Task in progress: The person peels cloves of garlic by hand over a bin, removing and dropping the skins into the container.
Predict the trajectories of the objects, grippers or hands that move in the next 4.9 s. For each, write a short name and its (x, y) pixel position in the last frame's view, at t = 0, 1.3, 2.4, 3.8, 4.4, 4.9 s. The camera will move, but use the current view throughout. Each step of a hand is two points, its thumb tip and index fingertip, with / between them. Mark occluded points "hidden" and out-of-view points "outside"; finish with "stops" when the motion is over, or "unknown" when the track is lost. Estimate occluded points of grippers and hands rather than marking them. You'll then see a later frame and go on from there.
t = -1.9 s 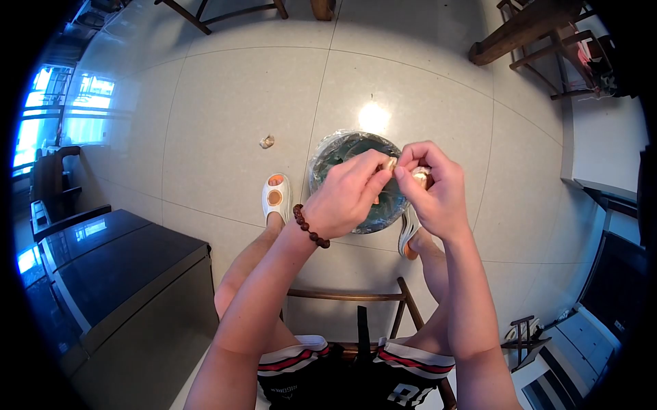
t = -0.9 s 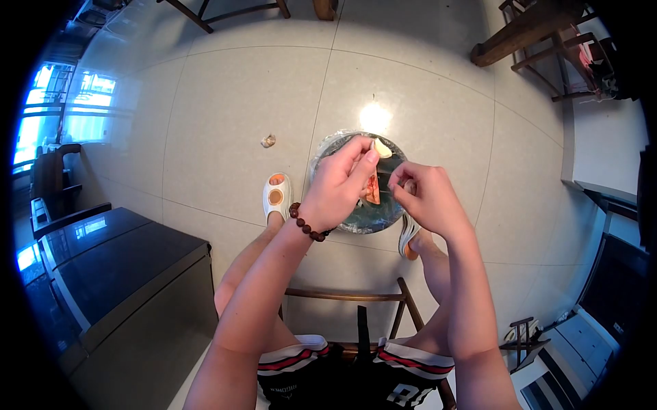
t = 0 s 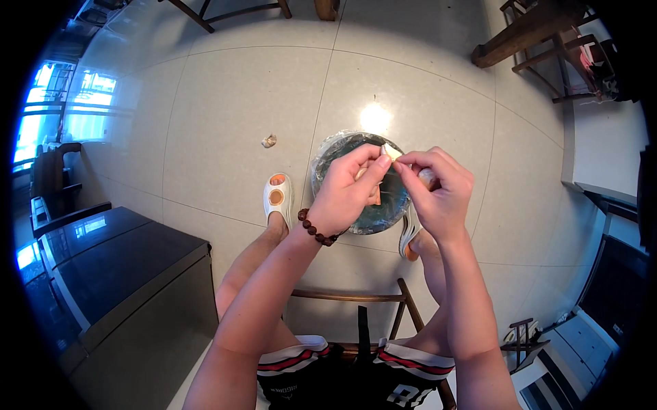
single pale garlic clove: (391, 153) (395, 160) (393, 157) (379, 139) (388, 148) (394, 160)
left hand: (385, 157)/(391, 165) (386, 170)/(389, 155) (386, 175)/(385, 158) (373, 151)/(375, 146) (380, 156)/(394, 147) (381, 158)/(402, 154)
right hand: (401, 163)/(405, 159) (389, 167)/(393, 159) (398, 160)/(403, 156) (396, 170)/(399, 171) (405, 165)/(406, 152) (396, 170)/(399, 155)

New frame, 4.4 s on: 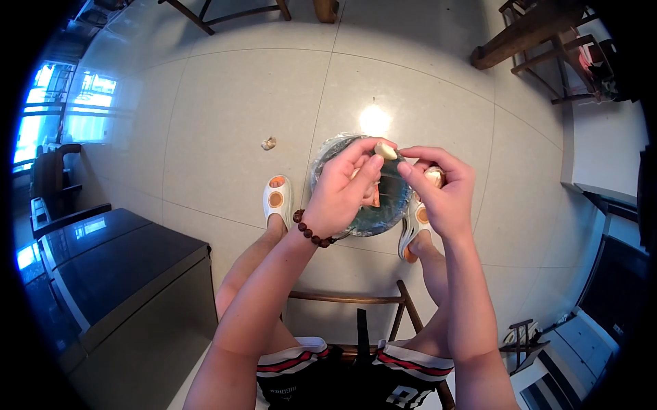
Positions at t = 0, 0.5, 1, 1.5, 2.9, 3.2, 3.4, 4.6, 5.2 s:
single pale garlic clove: (386, 151) (392, 163) (392, 167) (390, 161) (381, 161) (382, 161) (382, 161) (386, 161) (389, 163)
partial garlic bulb with papery skin: (433, 177) (425, 183) (423, 184) (422, 185) (416, 188) (417, 189) (420, 187) (425, 184) (428, 183)
left hand: (378, 159)/(392, 150) (379, 161)/(400, 157) (379, 162)/(401, 161) (379, 161)/(398, 157) (378, 162)/(385, 151) (380, 163)/(386, 149) (380, 162)/(386, 148) (386, 167)/(390, 152) (388, 168)/(395, 158)
right hand: (403, 167)/(404, 155) (394, 173)/(397, 158) (394, 175)/(396, 155) (392, 174)/(395, 156) (389, 172)/(390, 165) (390, 172)/(393, 167) (390, 173)/(395, 167) (399, 168)/(403, 161) (401, 170)/(399, 154)

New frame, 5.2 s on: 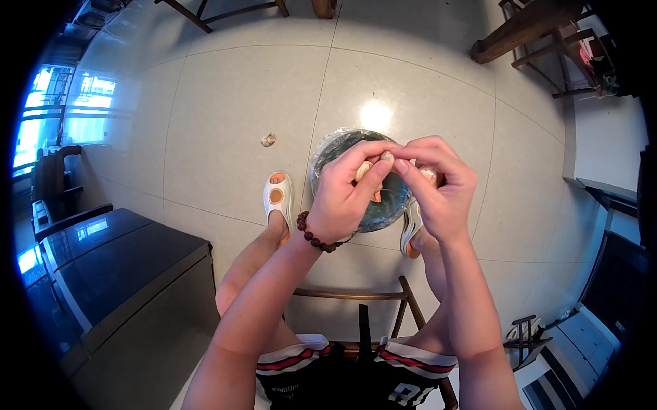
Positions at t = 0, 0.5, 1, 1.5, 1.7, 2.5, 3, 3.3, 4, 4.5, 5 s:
single pale garlic clove: (387, 157) (387, 158) (388, 159) (390, 160) (388, 157) (388, 163) (390, 167) (391, 170) (384, 159) stops
handful of peeled garlic cloves: (363, 170) (358, 167) (359, 168) (360, 168) (358, 166) (358, 169) (358, 171) (361, 173) (353, 166) stops
left hand: (387, 162)/(394, 151) (377, 155)/(391, 149) (384, 158)/(394, 152) (385, 161)/(393, 154) (381, 158)/(392, 152) (380, 160)/(387, 149) (387, 166)/(391, 157) (388, 167)/(393, 161) (375, 154)/(385, 148) stops
right hand: (400, 164)/(397, 147) (406, 161)/(408, 159) (402, 167)/(404, 160) (402, 165)/(404, 163) (404, 162)/(404, 157) (400, 168)/(399, 162) (399, 173)/(402, 170) (400, 175)/(403, 174) (403, 176)/(407, 174) (398, 178)/(396, 178) (396, 182)/(400, 180)

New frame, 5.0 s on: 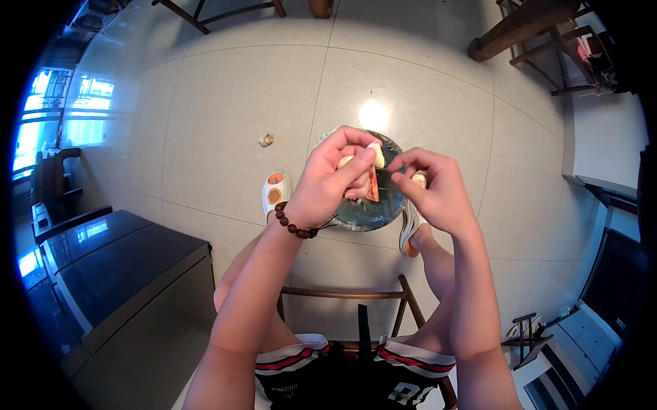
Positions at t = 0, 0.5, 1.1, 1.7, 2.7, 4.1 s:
handful of peeled garlic cloves: (345, 162) (348, 164) (352, 166) hidden (360, 163) hidden
left hand: (367, 150)/(377, 146) (371, 151)/(380, 146) (373, 155)/(387, 150) (372, 154)/(390, 151) (380, 157)/(388, 151) (385, 171)/(388, 157)
right hand: (393, 181)/(397, 179) (392, 171)/(390, 165) (397, 171)/(397, 171) (395, 169)/(395, 167) stops

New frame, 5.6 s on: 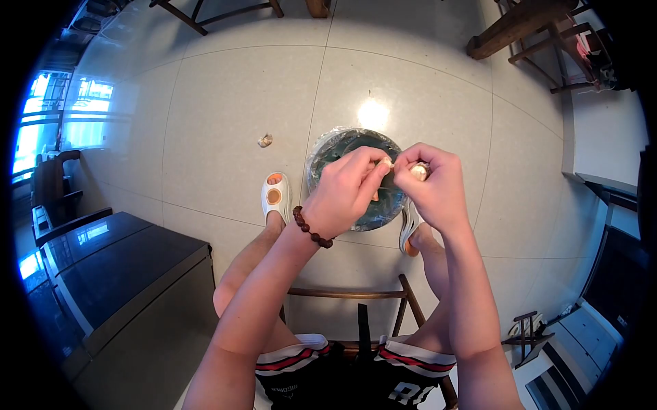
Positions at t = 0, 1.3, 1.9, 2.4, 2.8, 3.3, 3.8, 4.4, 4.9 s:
single pale garlic clove: (386, 162) (367, 147) (384, 167) (384, 166) (384, 166) (382, 163) (375, 154) (379, 161) (382, 168)
partial garlic bulb with papery skin: (419, 171) (410, 184) (427, 177) (423, 178) (429, 175) (426, 178) (420, 184) (426, 176) (428, 177)
left hand: (383, 169)/(383, 161) (357, 141)/(372, 151) (377, 157)/(386, 172) (376, 155)/(383, 170) (376, 157)/(383, 170) (375, 154)/(381, 169) (365, 146)/(372, 158) (371, 150)/(385, 166) (374, 159)/(386, 171)
right hand: (397, 170)/(401, 172) (400, 186)/(403, 185) (393, 179)/(393, 156) (391, 179)/(401, 175) (398, 172)/(401, 163) (399, 174)/(401, 167) (394, 182)/(395, 178) (394, 176)/(394, 157) (394, 177)/(398, 164)

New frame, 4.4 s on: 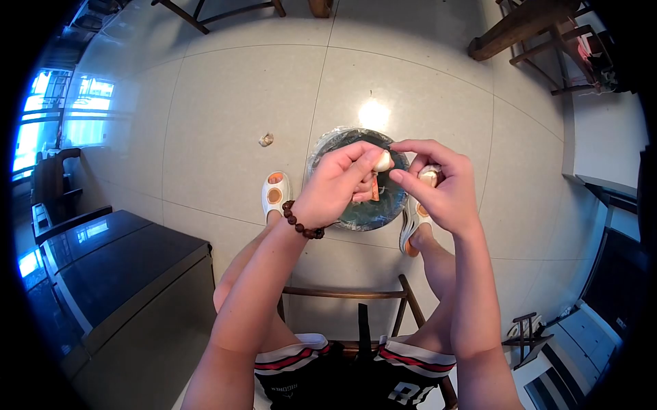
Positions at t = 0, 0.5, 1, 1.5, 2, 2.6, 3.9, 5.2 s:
single pale garlic clove: (382, 161) (385, 168) (386, 166) (383, 161) (376, 151) (373, 155) (401, 176) (401, 170)
left hand: (374, 150)/(388, 166) (377, 158)/(389, 171) (377, 156)/(387, 168) (375, 151)/(386, 166) (363, 142)/(378, 154) (363, 145)/(375, 160) (382, 159)/(411, 172) (379, 166)/(396, 172)
right hand: (397, 175)/(397, 156) (397, 176)/(401, 163) (396, 175)/(401, 164) (399, 173)/(403, 167) (396, 181)/(398, 177) (393, 176)/(394, 162) (390, 178)/(401, 178) (390, 179)/(403, 150)

